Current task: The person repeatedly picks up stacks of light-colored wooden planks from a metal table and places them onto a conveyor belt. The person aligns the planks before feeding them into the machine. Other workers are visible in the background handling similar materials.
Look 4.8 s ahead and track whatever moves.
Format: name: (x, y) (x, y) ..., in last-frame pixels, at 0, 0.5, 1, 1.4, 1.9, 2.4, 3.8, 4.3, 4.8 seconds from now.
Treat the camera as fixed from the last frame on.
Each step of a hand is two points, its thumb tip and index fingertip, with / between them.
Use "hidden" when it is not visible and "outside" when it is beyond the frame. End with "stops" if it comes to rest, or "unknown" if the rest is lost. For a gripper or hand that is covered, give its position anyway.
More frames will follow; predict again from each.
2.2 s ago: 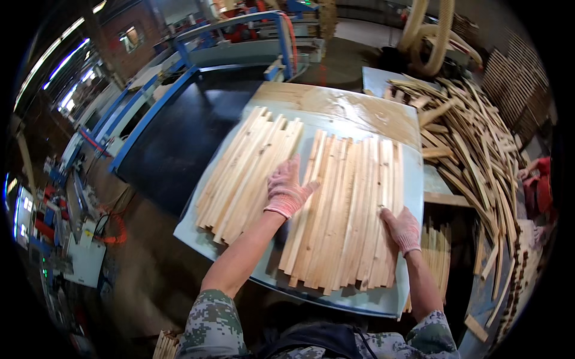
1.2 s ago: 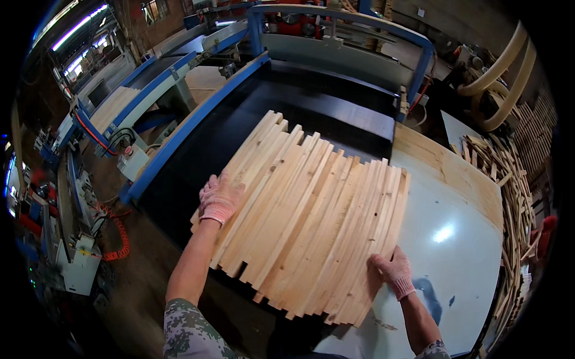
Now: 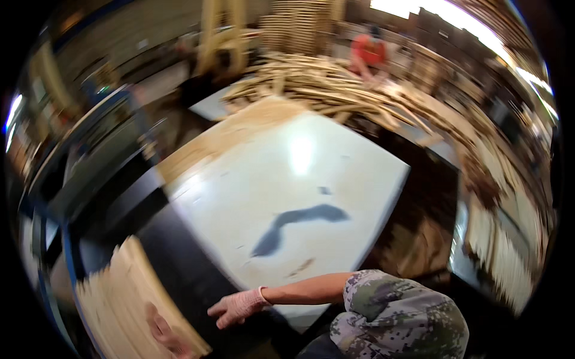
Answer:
single wooden plank: hidden hidden (490, 254) (490, 254) (490, 254) (495, 252) outside outside outside
left hand: (174, 322)/(163, 311) (388, 262)/(385, 258) (427, 248)/(423, 246) (448, 233)/(444, 233) (477, 264)/(471, 260) (485, 276)/(484, 270) (463, 290)/(459, 290) (451, 306)/(445, 304) (451, 274)/(446, 275)
right hand: (221, 324)/(214, 320) (401, 272)/(398, 278) (402, 320)/(393, 328) (427, 307)/(421, 314) (478, 277)/(486, 280) (489, 273)/(488, 280) outside outside (463, 352)/(460, 358)

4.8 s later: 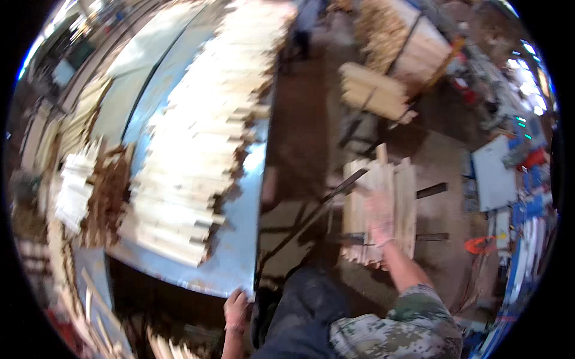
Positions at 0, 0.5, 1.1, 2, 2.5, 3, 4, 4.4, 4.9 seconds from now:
batch of light wooden planks: (178, 206) (178, 206) (177, 205) (193, 233) (207, 255) (197, 290) outside outside outside
left hand: (245, 294)/(245, 289) (187, 287)/(188, 285) (181, 271)/(173, 271) (186, 280)/(186, 279) (208, 303)/(209, 296) (208, 340)/(203, 332) outside outside outside
right hand: (367, 203)/(374, 192) (234, 176)/(247, 157) (241, 156)/(248, 146) (228, 184)/(229, 180) (240, 205)/(243, 202) (227, 208)/(225, 203) outside outside outside

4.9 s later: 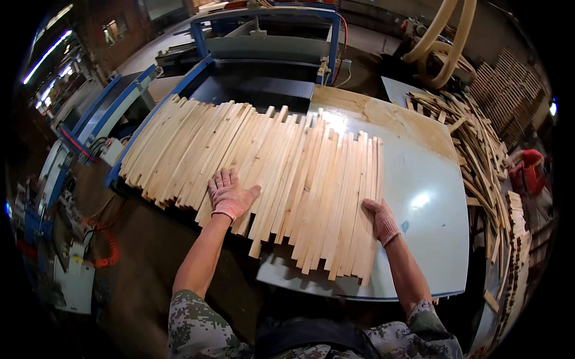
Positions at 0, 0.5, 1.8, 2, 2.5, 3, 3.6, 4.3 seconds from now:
batch of light wooden planks: (301, 188) (299, 183) (241, 169) stops
single wooden plank: hidden hidden (298, 182) (305, 184) (301, 181) (311, 179) (297, 200) (306, 191)
left hand: (258, 188)/(232, 168) (270, 193)/(270, 170) (189, 175)/(184, 156) (132, 155)/(122, 142) (119, 158)/(111, 147) (120, 158)/(109, 145) (118, 158)/(110, 147) (188, 256)/(203, 255)
right hand: (367, 200)/(367, 197) (345, 185)/(367, 166) (284, 198)/(298, 189) (293, 201)/(304, 198) (282, 236)/(304, 232) (294, 234)/(314, 225) (290, 264)/(302, 249) (287, 273)/(316, 270)

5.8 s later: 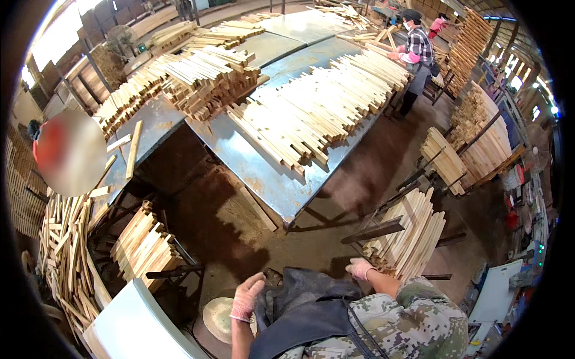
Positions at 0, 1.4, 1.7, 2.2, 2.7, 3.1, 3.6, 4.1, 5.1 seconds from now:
batch of light wooden planks: (287, 126) (284, 119) (280, 135) (304, 129) (291, 149) (242, 208) outside outside outside
left hand: (261, 282)/(262, 275) (228, 169)/(225, 170) (225, 162)/(213, 163) (258, 175)/(257, 177) (280, 195)/(272, 195) (245, 259)/(228, 256) outside outside outside
right hand: (347, 271)/(350, 265) (317, 138)/(322, 131) (302, 128)/(307, 123) (321, 157)/(323, 156) (340, 166)/(336, 166) (296, 161)/(289, 161) (172, 298)/(169, 294) (135, 321)/(136, 318) (125, 327)/(127, 323)

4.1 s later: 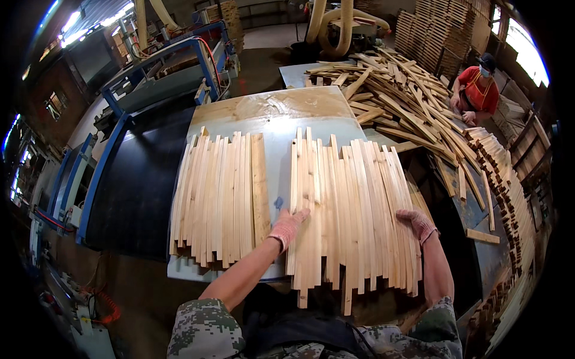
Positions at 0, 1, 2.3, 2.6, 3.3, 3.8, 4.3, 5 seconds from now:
small batch of wooden planks: (214, 197) (214, 197) (197, 197) (196, 198) (189, 200) (190, 202) (186, 197) (207, 186)
batch of light wooden planks: (352, 215) (347, 203) (296, 189) (297, 191) (290, 188) (297, 193) (292, 196) (287, 194)
left hand: (310, 214)/(292, 211) (272, 206)/(266, 198) (188, 203)/(172, 195) (187, 204)/(171, 196) (185, 203)/(170, 196) (185, 202)/(171, 195) (184, 206)/(164, 198) (171, 209)/(156, 202)
right hand: (399, 213)/(397, 211) (395, 193)/(393, 193) (357, 177)/(357, 179) (361, 179)/(360, 180) (351, 175)/(351, 179) (360, 180)/(360, 181) (343, 178)/(340, 176) (325, 182)/(339, 164)

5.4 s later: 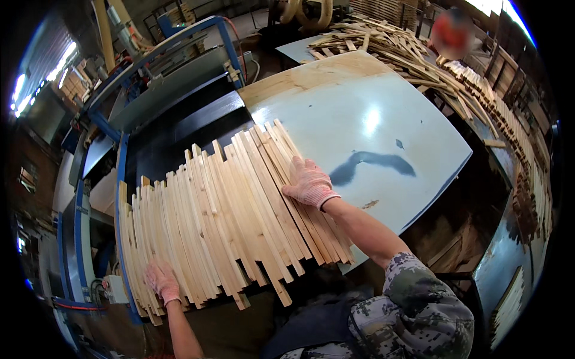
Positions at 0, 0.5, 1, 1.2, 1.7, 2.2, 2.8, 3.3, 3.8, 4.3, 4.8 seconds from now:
small batch of wooden planks: (171, 233) (179, 242) (124, 267) (124, 267) (124, 267) (124, 267) (124, 267) (124, 267) hidden hidden hidden
batch of light wooden planks: (256, 206) (243, 214) (243, 214) (243, 214) (243, 214) (243, 214) (243, 214) (243, 214) hidden hidden hidden
small bunch of wooden planks: (310, 193) (315, 191) (343, 157) (345, 161) (345, 161) (345, 161) (345, 161) (345, 161) (345, 161) hidden hidden
left hand: (166, 264)/(151, 261) (173, 285)/(161, 282) (130, 287)/(112, 289) (125, 290)/(107, 289) (145, 316)/(148, 309) (255, 341)/(258, 343) (249, 325)/(249, 322) (229, 306)/(231, 307) (257, 294)/(255, 294) (317, 292)/(312, 292) (388, 271)/(383, 273)
right hand: (287, 189)/(300, 158) (309, 185)/(318, 152) (319, 172)/(323, 140) (307, 187)/(311, 162) (277, 211)/(291, 186) (261, 241)/(268, 216) (268, 276)/(269, 255) (287, 325)/(299, 317) (318, 348)/(321, 347) (357, 339)/(359, 336) (400, 350)/(399, 352)

